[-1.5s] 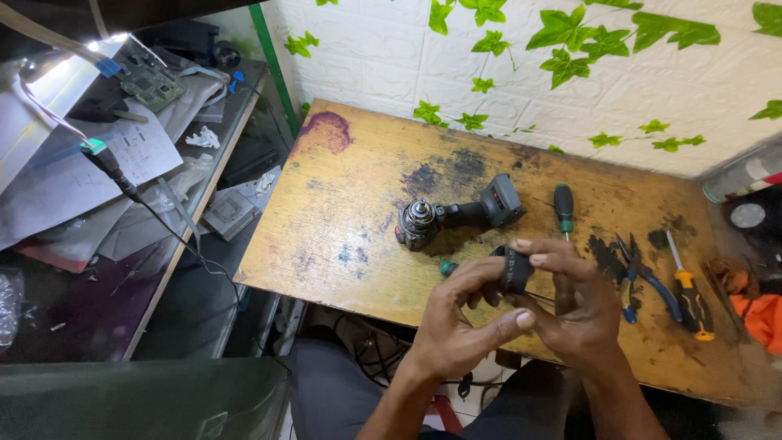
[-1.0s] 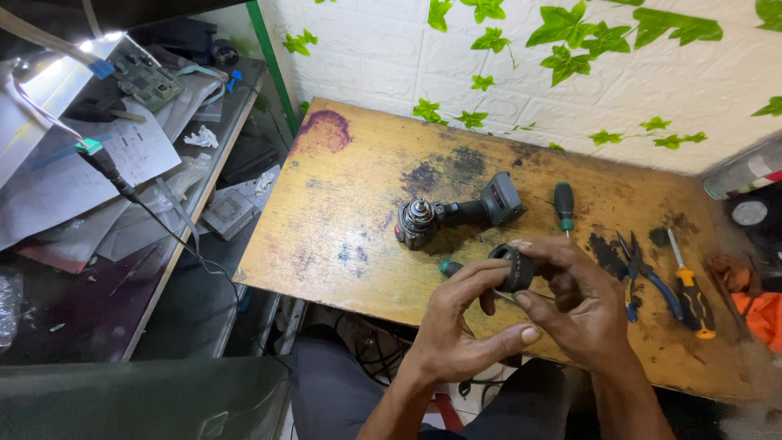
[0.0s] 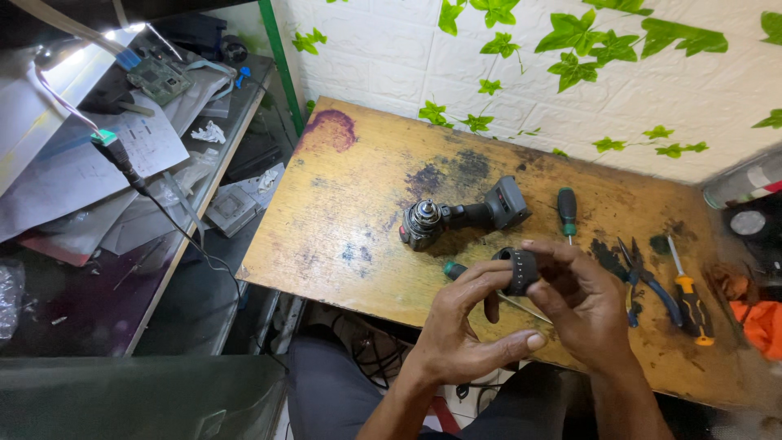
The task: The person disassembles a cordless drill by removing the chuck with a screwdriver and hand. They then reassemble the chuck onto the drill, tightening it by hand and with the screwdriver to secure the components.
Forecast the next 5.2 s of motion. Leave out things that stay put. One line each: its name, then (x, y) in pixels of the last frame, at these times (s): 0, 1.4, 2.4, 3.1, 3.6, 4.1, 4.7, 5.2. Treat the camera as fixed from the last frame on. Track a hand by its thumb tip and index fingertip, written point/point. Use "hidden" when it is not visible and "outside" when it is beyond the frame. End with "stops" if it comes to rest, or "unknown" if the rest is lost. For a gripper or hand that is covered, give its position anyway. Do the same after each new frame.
black numbered clutch ring: (518, 270) (420, 204) (401, 218) (405, 219) (408, 220) (407, 220) (418, 202) (424, 195)
black and grey cordless drill: (463, 216) (409, 221) (440, 216) (443, 217) (441, 216) (441, 215) (409, 221) (409, 221)
left hand: (541, 339)/(532, 280) (430, 223)/(415, 197) (431, 235)/(416, 198) (432, 232)/(416, 198) (430, 231)/(415, 200) (430, 232)/(417, 199) (427, 228)/(412, 198) (422, 225)/(409, 202)
right hand: (532, 283)/(528, 249) (435, 222)/(417, 184) (419, 229)/(401, 202) (419, 234)/(406, 203) (425, 234)/(409, 202) (421, 233)/(409, 205) (430, 223)/(417, 184) (438, 217)/(423, 174)

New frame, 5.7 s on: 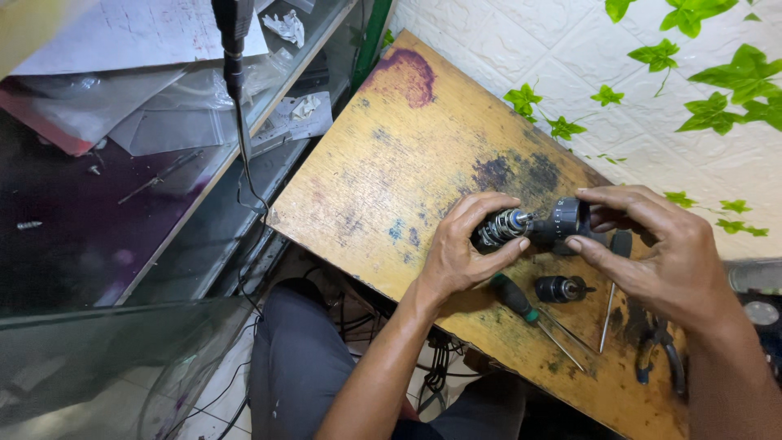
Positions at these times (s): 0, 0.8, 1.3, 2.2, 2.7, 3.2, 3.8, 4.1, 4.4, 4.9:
black numbered clutch ring: (569, 220) (493, 299) (480, 296) stops
black and grey cordless drill: (520, 227) (536, 229) (524, 223) (505, 224) stops
left hand: (525, 239)/(519, 205) (523, 242)/(510, 199) (522, 242)/(510, 197) (512, 243)/(508, 200) (512, 243)/(510, 201) (500, 236)/(512, 206) (504, 233)/(513, 210) (506, 248)/(514, 203) (513, 231)/(515, 210) (510, 228)/(513, 214)
right hand: (573, 245)/(577, 196) (488, 313)/(488, 283) (534, 260)/(539, 249) (525, 225)/(520, 211) (520, 224)/(516, 212) (521, 229)/(517, 215) (522, 233)/(515, 215) (518, 234)/(515, 217) (516, 235)/(516, 222) (523, 235)/(523, 220)

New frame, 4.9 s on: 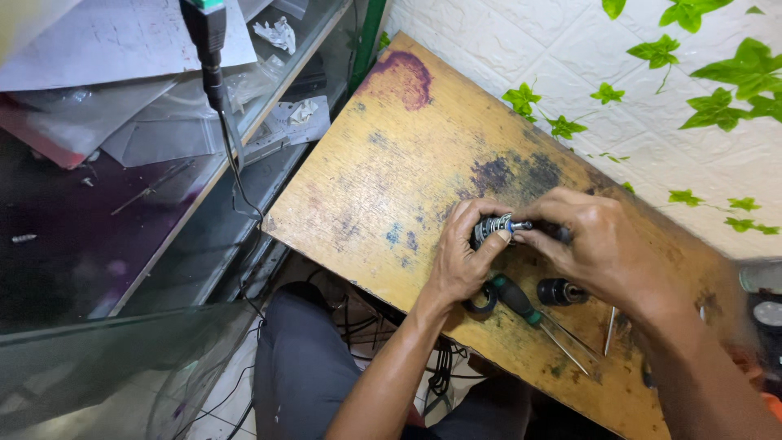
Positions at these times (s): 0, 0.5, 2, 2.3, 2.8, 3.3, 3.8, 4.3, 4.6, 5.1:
black numbered clutch ring: (480, 301) (480, 301) (480, 301) (480, 301) (480, 301) (480, 301) (489, 296) (557, 250) (542, 226) (522, 228)
black and grey cordless drill: (503, 229) (502, 229) (501, 232) (501, 229) (502, 228) (545, 238) (544, 236) (522, 235) (513, 234) (550, 247)
left hand: (505, 231)/(509, 216) (499, 235)/(509, 216) (517, 245)/(510, 212) (511, 245)/(501, 201) (515, 216)/(511, 202) (505, 217)/(508, 197) stops
right hand: (519, 237)/(519, 222) (519, 238)/(510, 225) (516, 235)/(514, 224) (512, 233)/(517, 220) (519, 231)/(519, 229) (500, 307)/(507, 291) (488, 313)/(498, 290) (548, 278)/(573, 245) (542, 254)/(552, 224) (525, 253)/(530, 232)

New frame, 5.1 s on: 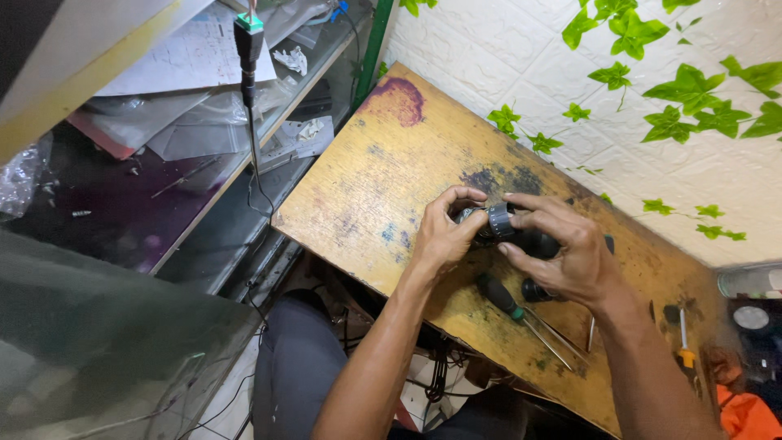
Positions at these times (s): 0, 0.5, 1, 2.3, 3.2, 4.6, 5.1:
black and grey cordless drill: (528, 241) (475, 228) (478, 229) (532, 240) (526, 239) (543, 243) (537, 242)
left hand: (485, 217)/(486, 198) (483, 219)/(485, 198) (485, 218)/(485, 199) (470, 229)/(475, 201) (512, 241)/(495, 204) (534, 246)/(512, 210) (516, 237)/(505, 219)
right hand: (503, 242)/(507, 223) (508, 224)/(511, 224) (511, 217)/(508, 218) (508, 219)/(530, 213) (511, 221)/(531, 217) stops

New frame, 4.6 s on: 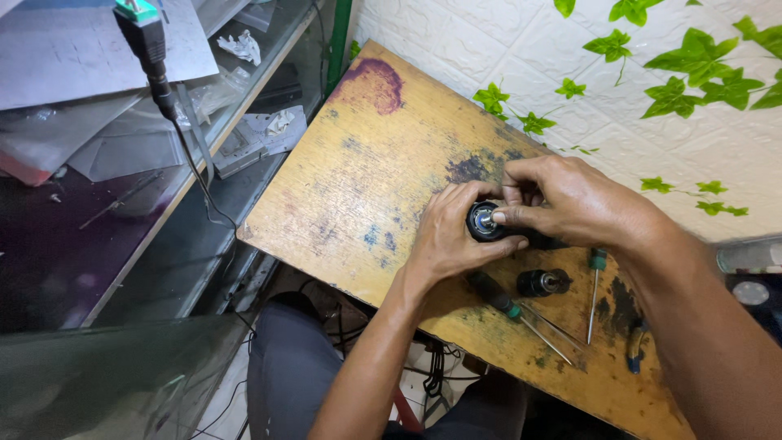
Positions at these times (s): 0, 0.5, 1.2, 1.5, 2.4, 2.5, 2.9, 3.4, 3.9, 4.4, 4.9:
left hand: (525, 242)/(500, 203) (506, 231)/(493, 212) (520, 239)/(501, 210) (519, 240)/(500, 211) (517, 235)/(498, 204) (519, 238)/(496, 210) (509, 239)/(494, 206) (499, 240)/(492, 202) (483, 229)/(494, 201) (510, 241)/(492, 210) (507, 237)/(491, 210)

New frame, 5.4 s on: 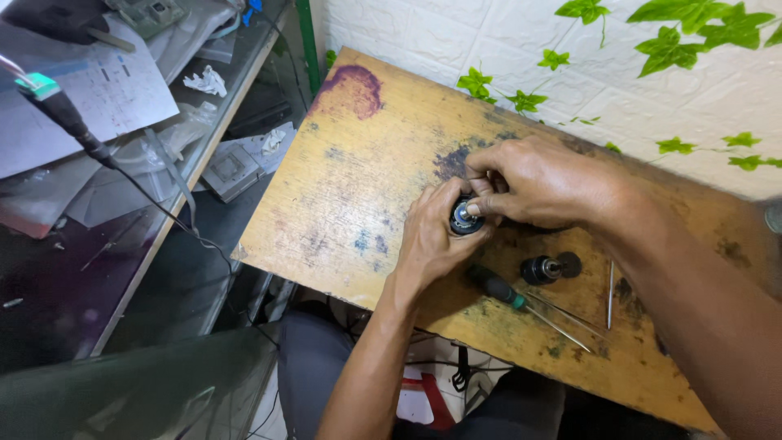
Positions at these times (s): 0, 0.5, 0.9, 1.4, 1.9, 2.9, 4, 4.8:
black and grey cordless drill: (508, 226) (507, 224) (514, 234) (497, 232) (494, 200) (493, 227) (516, 222) (511, 224)
left hand: (493, 229)/(473, 200) (491, 226)/(468, 201) (497, 225)/(472, 205) (484, 217)/(466, 207) (485, 216)/(465, 203) (486, 224)/(472, 195) (505, 218)/(483, 192) (492, 220)/(468, 212)
right hand: (471, 209)/(495, 201) (463, 204)/(491, 200) (468, 211)/(497, 205) (464, 213)/(474, 211) (479, 211)/(474, 205) (474, 215)/(458, 201) (473, 210)/(462, 199) (472, 219)/(472, 196)

